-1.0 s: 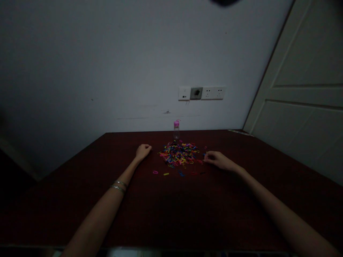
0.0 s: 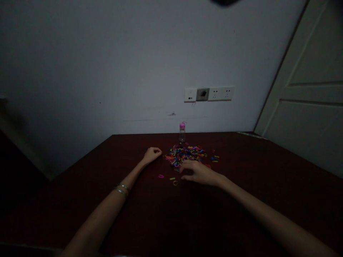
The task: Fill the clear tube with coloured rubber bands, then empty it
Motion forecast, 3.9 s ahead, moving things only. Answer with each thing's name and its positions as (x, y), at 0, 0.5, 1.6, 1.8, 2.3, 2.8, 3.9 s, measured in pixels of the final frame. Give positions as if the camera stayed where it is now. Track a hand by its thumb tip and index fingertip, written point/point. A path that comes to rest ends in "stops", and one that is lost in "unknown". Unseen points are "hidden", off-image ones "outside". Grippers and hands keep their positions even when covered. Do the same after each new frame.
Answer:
yellow rubber band: hidden (164, 156) (174, 175) (177, 180) stops
left hand: (161, 152)/(161, 154) (163, 156)/(163, 157) (171, 175)/(173, 175) (173, 175)/(174, 173) (160, 147)/(162, 148) stops
right hand: (183, 178)/(182, 176) (211, 161)/(209, 162) (212, 161)/(209, 162) (210, 165)/(209, 163) (210, 168)/(208, 163) (210, 167)/(209, 166) (211, 159)/(210, 161)

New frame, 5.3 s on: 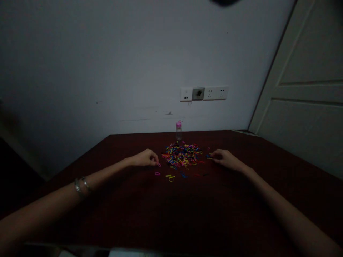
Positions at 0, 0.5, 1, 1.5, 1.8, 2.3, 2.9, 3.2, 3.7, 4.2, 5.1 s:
yellow rubber band: (210, 158) (210, 158) (209, 157) (178, 172) (173, 174) (173, 174) (173, 174) (173, 174) (173, 174) hidden hidden
yellow rubber band: hidden hidden hidden hidden hidden hidden hidden (213, 154) (201, 150) (178, 169) (174, 175)
left hand: (158, 165)/(159, 165) (155, 168)/(158, 167) (155, 150)/(156, 153) (159, 141)/(160, 146) (157, 143)/(160, 147) (158, 144)/(160, 147) (159, 144)/(161, 147) (159, 145)/(161, 147) (160, 145)/(161, 147) (160, 145)/(162, 148) (160, 153)/(164, 151)
right hand: (214, 159)/(211, 158) (213, 159)/(210, 159) (212, 157)/(209, 158) (182, 171)/(178, 171) (177, 172)/(172, 170) (208, 149)/(204, 148) (214, 154)/(212, 153) (215, 154)/(213, 154) (202, 151)/(202, 153) (180, 171)/(178, 168) (210, 153)/(207, 150)

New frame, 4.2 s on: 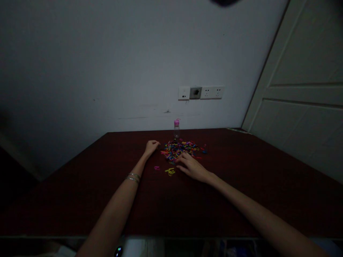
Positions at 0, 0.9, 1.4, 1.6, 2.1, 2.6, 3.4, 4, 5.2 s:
black rubber band: hidden (161, 148) (160, 148) (176, 146) (203, 166) stops
blue rubber band: hidden hidden hidden hidden hidden (205, 151) (207, 149) (203, 147) (205, 143)
left hand: (159, 143)/(160, 145) (159, 150)/(162, 148) (159, 148)/(160, 149) (174, 145)/(176, 146) (202, 167)/(202, 164) (173, 139)/(173, 142) (156, 141)/(157, 144) (162, 138)/(162, 140) (197, 146)/(198, 145)
right hand: (179, 166)/(176, 163) (206, 150)/(203, 147) (208, 150)/(205, 147) (209, 150)/(205, 147) (209, 150)/(207, 148) (208, 152)/(206, 152) (209, 149)/(208, 150) (205, 146)/(204, 148) (207, 142)/(206, 144)

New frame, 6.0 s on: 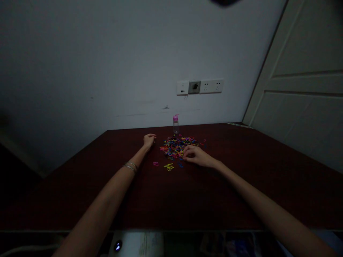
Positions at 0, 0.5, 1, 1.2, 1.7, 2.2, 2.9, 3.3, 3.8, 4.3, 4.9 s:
blue rubber band: hidden hidden hidden hidden (205, 146) (198, 146) (180, 161) (182, 164) stops
pink rubber band: hidden hidden hidden hidden hidden hidden hidden (161, 149) (161, 148) (161, 147) (156, 160)
left hand: (154, 138)/(157, 136) (152, 140)/(154, 138) (153, 141)/(156, 140) (154, 142)/(157, 140) (154, 142)/(157, 141) (155, 141)/(158, 140) (161, 148)/(161, 147) (160, 148)/(160, 148) (159, 148)/(160, 149) (160, 147)/(160, 148) (152, 159)/(154, 160)
right hand: (184, 158)/(185, 160) (191, 152)/(189, 153) (209, 146)/(207, 144) (205, 148)/(206, 145) (206, 147)/(206, 146) (200, 147)/(199, 147) (186, 159)/(178, 160) (195, 151)/(189, 152) (201, 148)/(195, 147) stops

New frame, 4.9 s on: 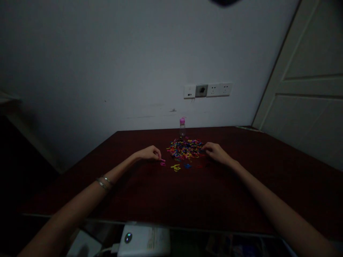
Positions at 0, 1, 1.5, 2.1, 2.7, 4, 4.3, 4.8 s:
blue rubber band: hidden hidden hidden (203, 149) (204, 150) (187, 164) stops
left hand: (159, 160)/(161, 160) (163, 142)/(164, 144) (163, 142)/(164, 145) (162, 141)/(164, 144) (162, 142)/(164, 144) (166, 149)/(167, 149) stops
right hand: (207, 151)/(201, 151) (205, 153)/(202, 152) (205, 151)/(202, 151) (205, 150)/(203, 149) (205, 149)/(204, 151) (199, 153)/(196, 153) (200, 153)/(197, 153) (202, 152)/(198, 153)

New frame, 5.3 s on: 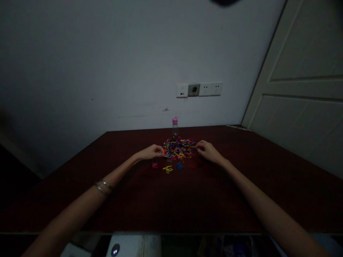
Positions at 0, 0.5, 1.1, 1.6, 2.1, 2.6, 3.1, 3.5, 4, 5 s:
red rubber band: hidden hidden (198, 153) (196, 153) (191, 164) (193, 169) stops
left hand: (164, 156)/(164, 157) (168, 161)/(168, 161) (157, 137)/(158, 139) stops
right hand: (198, 149)/(194, 149) (201, 149)/(197, 148) (201, 155)/(196, 152) (200, 155)/(195, 154) (194, 165)/(191, 164) (204, 150)/(200, 149) (205, 149)/(203, 148) stops

